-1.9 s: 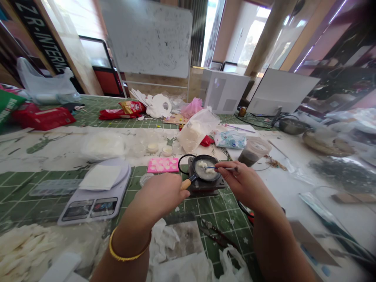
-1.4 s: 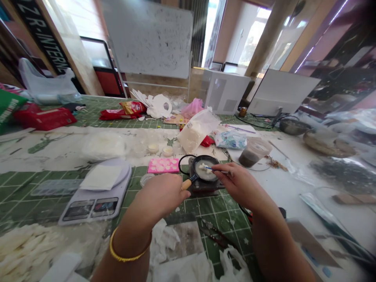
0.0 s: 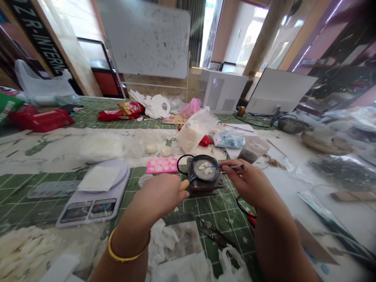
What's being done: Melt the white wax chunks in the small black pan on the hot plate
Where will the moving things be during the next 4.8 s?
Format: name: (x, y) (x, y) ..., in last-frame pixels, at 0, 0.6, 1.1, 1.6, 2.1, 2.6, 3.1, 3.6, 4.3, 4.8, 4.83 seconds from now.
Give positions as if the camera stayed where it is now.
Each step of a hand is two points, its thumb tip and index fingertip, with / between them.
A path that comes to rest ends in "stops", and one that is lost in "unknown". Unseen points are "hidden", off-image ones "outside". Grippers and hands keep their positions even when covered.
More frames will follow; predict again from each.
thin blue stirring stick: (226, 166) (224, 166) (219, 170) (220, 166) (221, 167) (219, 168) (220, 166) (218, 167) (214, 171) (215, 170) (217, 168)
right hand: (226, 169)/(219, 167) (225, 166)/(219, 164) (221, 170)/(214, 167) (221, 167)/(214, 164) (220, 168)/(214, 165) (220, 172)/(212, 168) (220, 168)/(213, 164) (218, 169)/(211, 164) (216, 173)/(208, 169) (219, 172)/(211, 169) (220, 171)/(213, 168)

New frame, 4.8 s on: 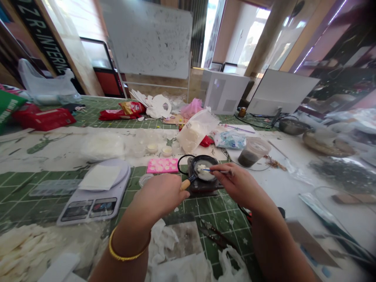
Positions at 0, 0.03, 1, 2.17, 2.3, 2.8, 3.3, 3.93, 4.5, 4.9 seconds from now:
thin blue stirring stick: (216, 171) (219, 168) (218, 168) (228, 169) (231, 168) (232, 168) (221, 172) (220, 172) (227, 170) (218, 174)
left hand: (188, 193)/(176, 196) (189, 193)/(176, 196) (190, 192)/(177, 196) (210, 187)/(206, 174) (214, 186)/(211, 167) (208, 162)/(201, 165) (184, 161)/(178, 164) outside/(237, 281) outside/(233, 279) (212, 222)/(204, 205)
right hand: (220, 173)/(212, 170) (221, 171)/(214, 169) (221, 174)/(214, 170) (227, 167)/(222, 171) (230, 168)/(224, 170) (231, 170)/(225, 172) (224, 172)/(217, 171) (222, 172)/(215, 171) (223, 168)/(218, 169) (219, 173)/(213, 172)

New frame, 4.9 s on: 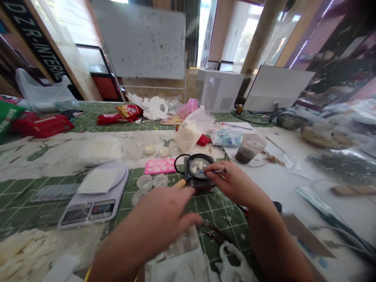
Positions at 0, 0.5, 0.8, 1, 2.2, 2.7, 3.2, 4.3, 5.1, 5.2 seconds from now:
thin blue stirring stick: (211, 172) (222, 161) (219, 166) (219, 169) (219, 168) (212, 168) (218, 173) (211, 168) (218, 171) (210, 171)
left hand: (203, 218)/(197, 201) (182, 175)/(178, 164) (179, 167)/(180, 158) (175, 168)/(175, 164) (180, 176)/(169, 186) (180, 177)/(169, 189) (180, 178)/(169, 190) (180, 179)/(170, 190) stops
right hand: (212, 170)/(207, 169) (220, 164)/(218, 163) (223, 164)/(218, 163) (218, 167)/(214, 167) (216, 169)/(211, 168) stops

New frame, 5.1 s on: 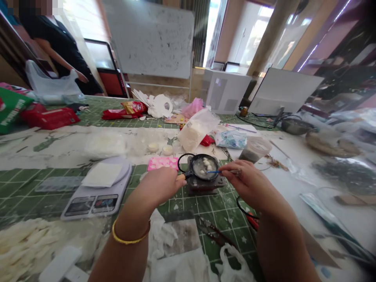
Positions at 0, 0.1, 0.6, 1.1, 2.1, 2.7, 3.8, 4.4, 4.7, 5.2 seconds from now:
thin blue stirring stick: (223, 172) (215, 171) (225, 167) (213, 168) (214, 166) (212, 171) (222, 166) (219, 164) (214, 166) (227, 172)
left hand: (185, 179)/(174, 189) (185, 180)/(174, 189) (185, 180)/(173, 190) (185, 179)/(174, 189) (185, 181)/(173, 190) (183, 182)/(170, 192) (184, 185)/(169, 193) (184, 187)/(173, 191) (186, 188)/(175, 191) (187, 185)/(174, 193)

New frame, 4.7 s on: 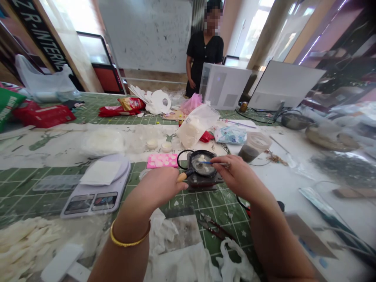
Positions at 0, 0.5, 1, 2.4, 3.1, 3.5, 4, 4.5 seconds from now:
thin blue stirring stick: (215, 163) (228, 169) (227, 147) (227, 144) (228, 151) (227, 155) (219, 164) (230, 171)
right hand: (221, 167)/(215, 166) (224, 167)/(218, 166) (229, 142)/(224, 149) (229, 141)/(229, 146) (227, 149)/(227, 157) (230, 156)/(228, 162) (221, 163)/(216, 163) (235, 174)/(229, 168)

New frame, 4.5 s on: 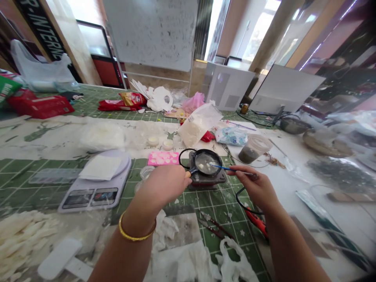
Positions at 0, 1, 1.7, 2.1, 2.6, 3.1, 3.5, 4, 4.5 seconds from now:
thin blue stirring stick: (233, 170) (240, 163) (246, 159) (250, 159) (239, 161) (229, 161) (228, 163) (223, 162) (228, 166)
right hand: (238, 173)/(232, 168) (248, 158)/(245, 162) (252, 157)/(249, 157) (255, 156)/(252, 157) (240, 156)/(239, 158) (231, 164)/(229, 163) (226, 161)/(222, 162) (229, 165)/(223, 164) (226, 166)/(221, 166)

